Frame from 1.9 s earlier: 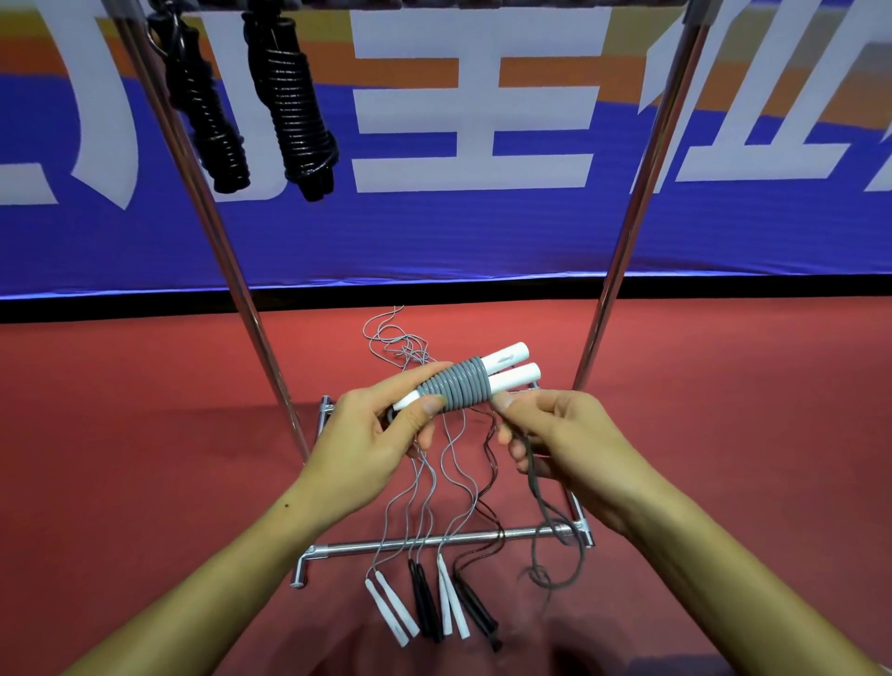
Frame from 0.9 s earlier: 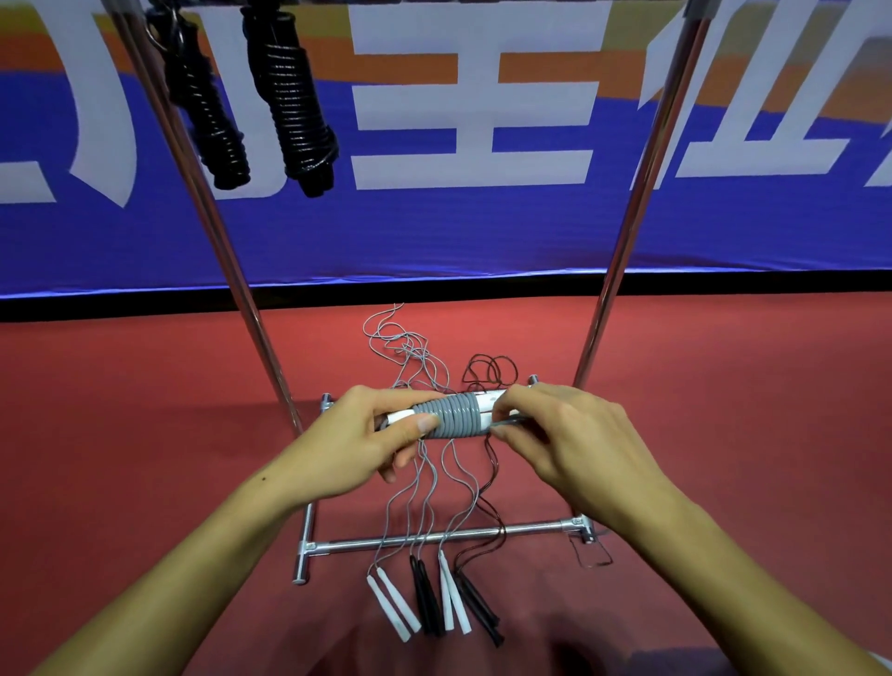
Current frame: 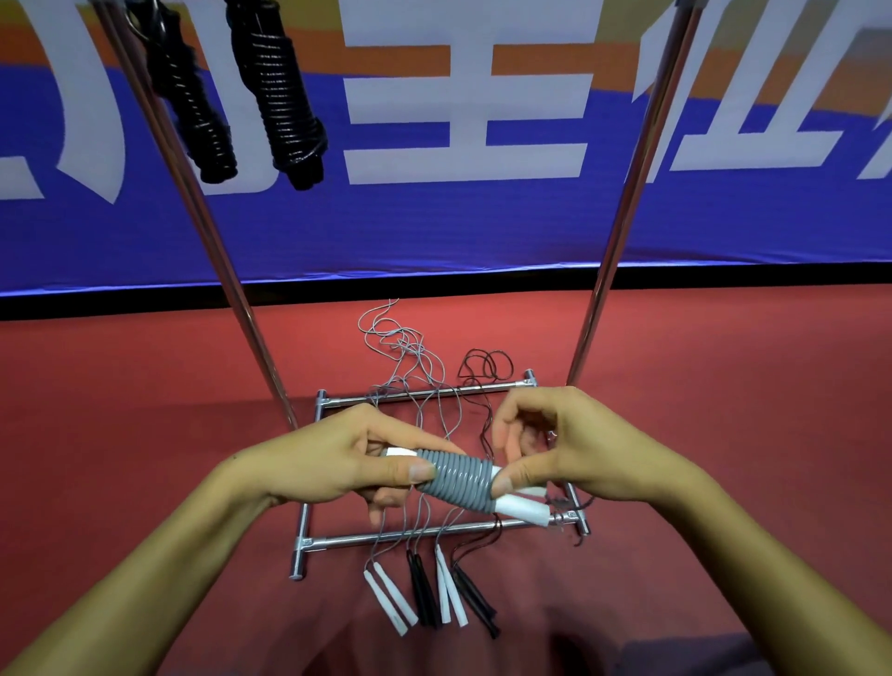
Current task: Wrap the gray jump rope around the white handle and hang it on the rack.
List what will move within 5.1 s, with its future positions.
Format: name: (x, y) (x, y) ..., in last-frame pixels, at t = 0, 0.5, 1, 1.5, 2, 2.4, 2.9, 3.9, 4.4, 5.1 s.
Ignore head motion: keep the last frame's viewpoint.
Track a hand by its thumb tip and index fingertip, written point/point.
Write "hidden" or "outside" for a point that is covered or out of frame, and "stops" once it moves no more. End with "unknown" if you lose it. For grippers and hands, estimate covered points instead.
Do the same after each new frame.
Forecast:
gray jump rope with white handles: (464, 481) (469, 492) (473, 471) (471, 424) (460, 388) (456, 386) (459, 371) (461, 374) (454, 364) (450, 384)
left hand: (429, 472)/(468, 457) (425, 475)/(471, 463) (426, 457)/(471, 446) (422, 416)/(464, 403) (419, 391)/(455, 376) (420, 396)/(443, 361) (425, 381)/(444, 355) (429, 384)/(443, 352) (424, 378)/(437, 342) (420, 386)/(438, 369)
right hand: (495, 492)/(505, 456) (494, 481)/(506, 459) (497, 417)/(505, 446) (492, 419)/(519, 408) (481, 390)/(501, 420) (470, 383)/(498, 410) (476, 385)/(481, 400) (506, 389)/(493, 417) (504, 375)/(505, 399) (496, 398)/(508, 400)

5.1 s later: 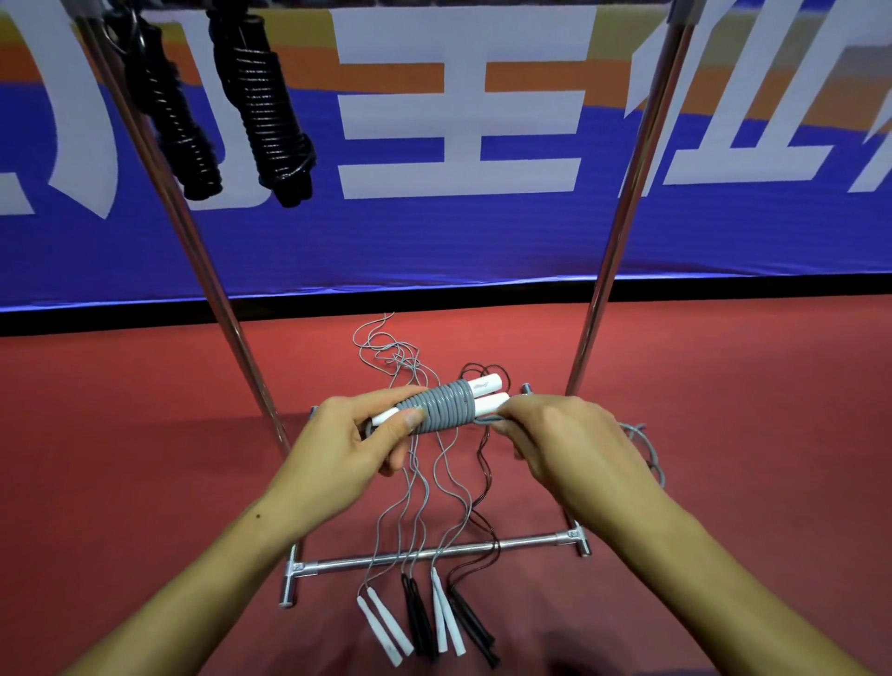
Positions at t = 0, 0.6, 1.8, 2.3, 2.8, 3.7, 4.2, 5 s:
gray jump rope with white handles: (443, 406) (443, 452) (456, 514) (464, 470) (445, 404) (450, 417) (437, 395) (431, 389)
left hand: (412, 409)/(431, 390) (418, 445)/(445, 436) unknown
right hand: (491, 420)/(504, 421) (478, 453)/(501, 451) (490, 492)/(507, 484) (486, 421)/(508, 432) (540, 415)/(471, 381) (484, 399)/(514, 439) (487, 419)/(501, 416) (487, 420)/(489, 433)

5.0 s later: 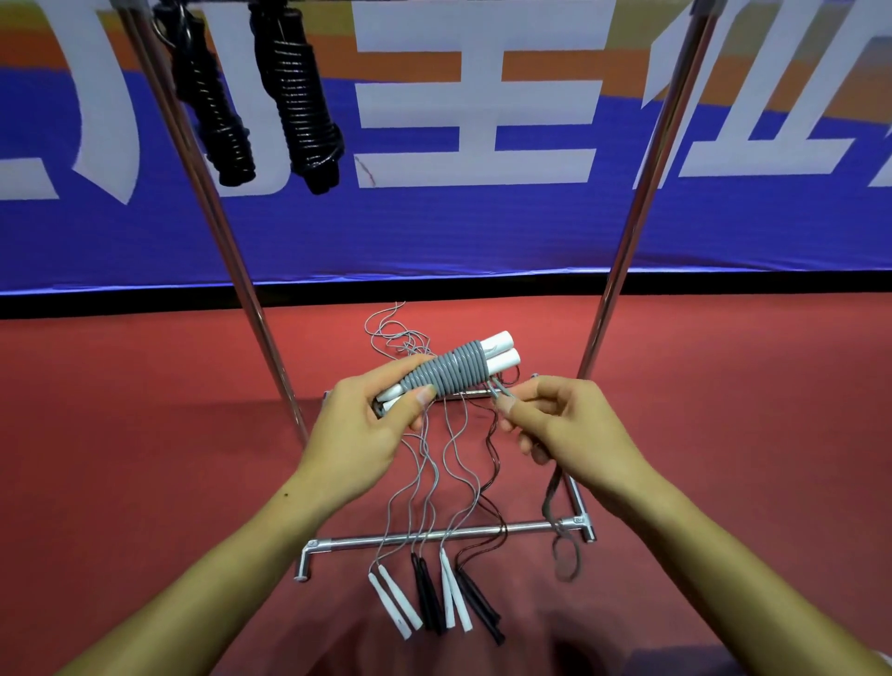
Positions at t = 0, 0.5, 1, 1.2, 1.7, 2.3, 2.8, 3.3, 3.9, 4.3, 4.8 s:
gray jump rope with white handles: (450, 371) (458, 390) (458, 423) (460, 431) (469, 482) (479, 463) (480, 443) (485, 414) (474, 385) (462, 375) (463, 375)
left hand: (427, 388)/(435, 357) (435, 402)/(450, 375) (430, 427)/(456, 415) (434, 431)/(463, 415) (441, 479)/(475, 463) (437, 458)/(472, 436) (438, 445)/(471, 425) (443, 424)/(476, 402) (446, 402)/(461, 370) (437, 392)/(449, 366) (434, 386)/(450, 366)
right hand: (503, 402)/(505, 414) (519, 421)/(525, 406) (501, 436)/(514, 414) (502, 446)/(518, 421) (513, 491)/(529, 464) (517, 419)/(522, 431) (513, 376)/(527, 411) (537, 359)/(551, 394) (517, 382)/(513, 370) (506, 354)/(493, 377) (514, 390)/(519, 385)

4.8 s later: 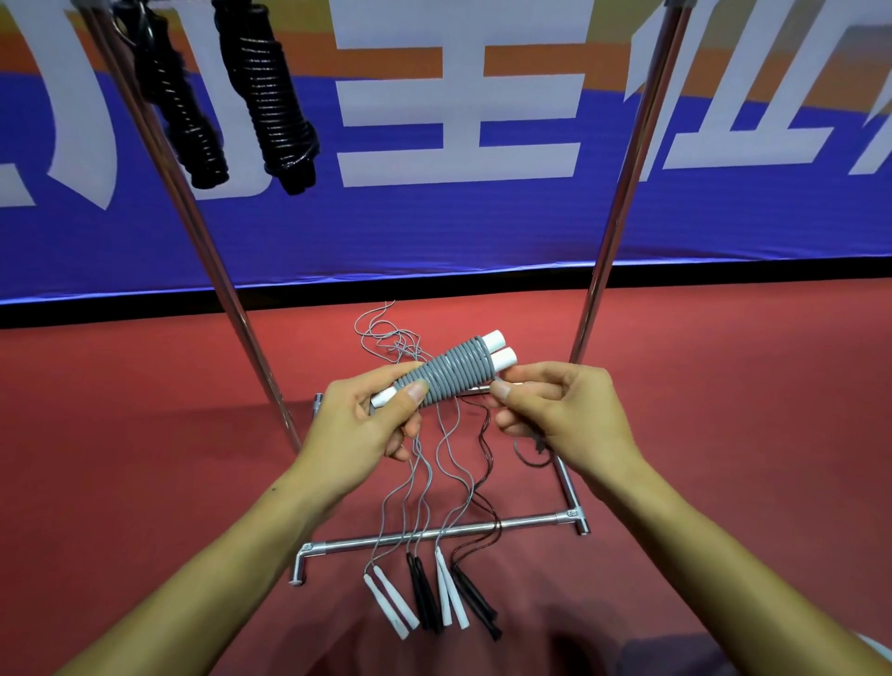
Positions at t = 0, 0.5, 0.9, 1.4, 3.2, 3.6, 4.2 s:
gray jump rope with white handles: (447, 374) (449, 381) (448, 398) (443, 431) (455, 470) (462, 418) (458, 437)
left hand: (418, 386)/(434, 365) (423, 393)/(430, 369) (425, 405)/(440, 390) (417, 431)/(441, 420) unknown
right hand: (499, 388)/(505, 382) (524, 397)/(519, 408) (523, 413)/(526, 400) (482, 434)/(490, 427) (514, 422)/(512, 424) (516, 363)/(501, 384) (523, 388)/(504, 395)

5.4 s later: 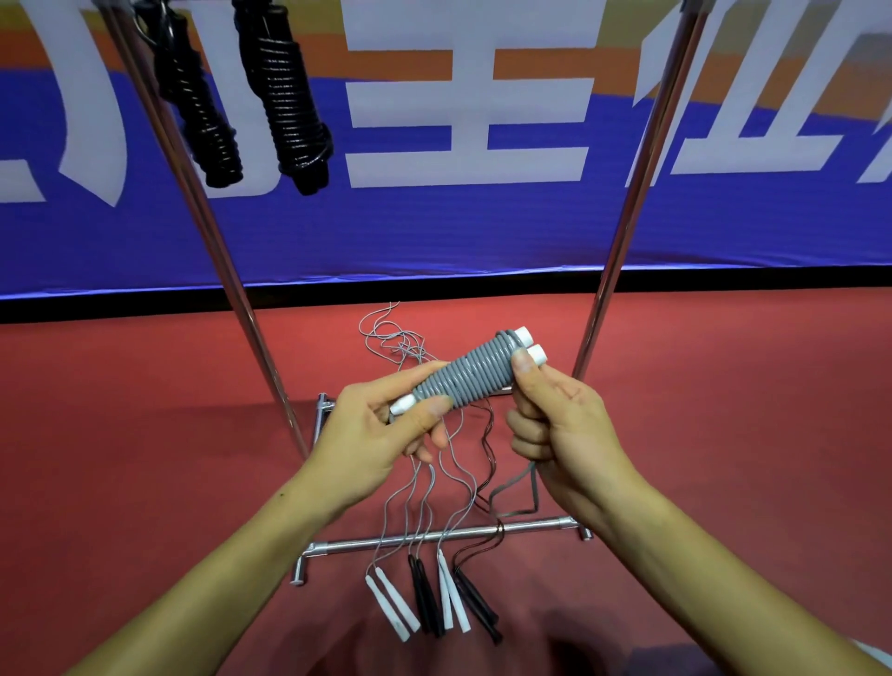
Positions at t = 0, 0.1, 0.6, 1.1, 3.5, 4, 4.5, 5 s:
gray jump rope with white handles: (468, 375) (467, 381) (460, 390) (471, 404) (472, 526) (465, 546) (465, 410) (487, 353)
left hand: (439, 404)/(448, 367) (442, 405)/(454, 370) (437, 403)/(448, 377) (448, 412)/(466, 391) unknown
right hand: (513, 358)/(534, 403) (511, 363)/(535, 403) (498, 411)/(492, 414) (524, 426)/(525, 446) (535, 510)/(519, 510) (527, 513)/(513, 508) (504, 400)/(495, 394) (486, 386)/(491, 393)

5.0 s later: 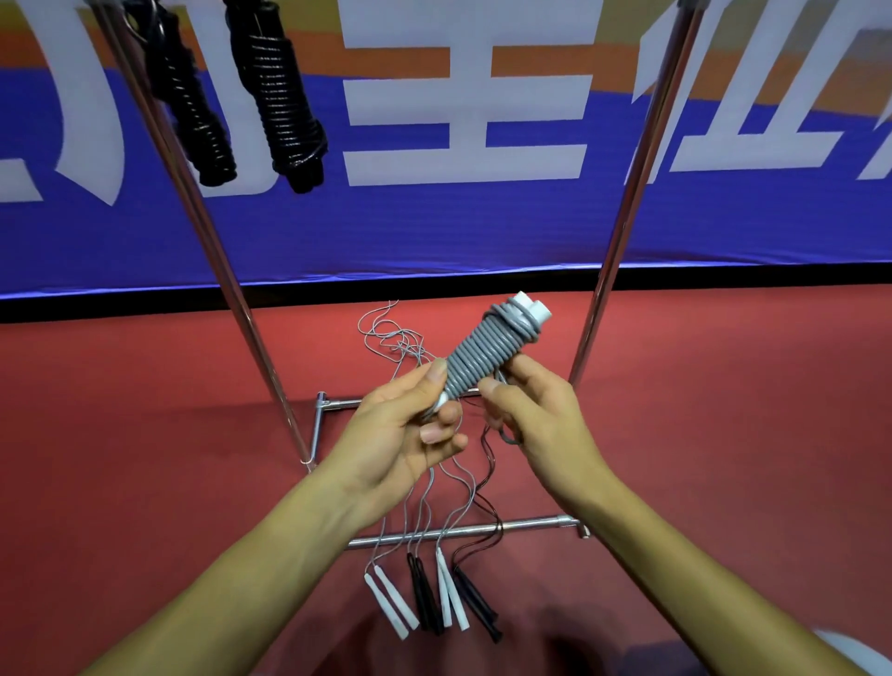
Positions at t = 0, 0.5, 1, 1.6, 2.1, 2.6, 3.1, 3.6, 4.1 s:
gray jump rope with white handles: (482, 351) (483, 367) (465, 380) (455, 422) (455, 439) (468, 423) (472, 421) (467, 416) (474, 421)
left hand: (447, 372)/(473, 362) (455, 370)/(468, 361) (440, 371)/(424, 358) (437, 396)/(417, 403) (444, 405)/(433, 409) (445, 402)/(449, 381) (452, 392)/(438, 368) (464, 384)/(456, 358) (453, 391)/(459, 361)
right hand: (482, 385)/(486, 392) (509, 384)/(531, 353) (485, 410)/(486, 378) (456, 449)/(481, 404) (445, 461)/(435, 375) (457, 423)/(470, 368) (472, 399)/(481, 395) (481, 391)/(462, 382) (485, 393)/(472, 367)

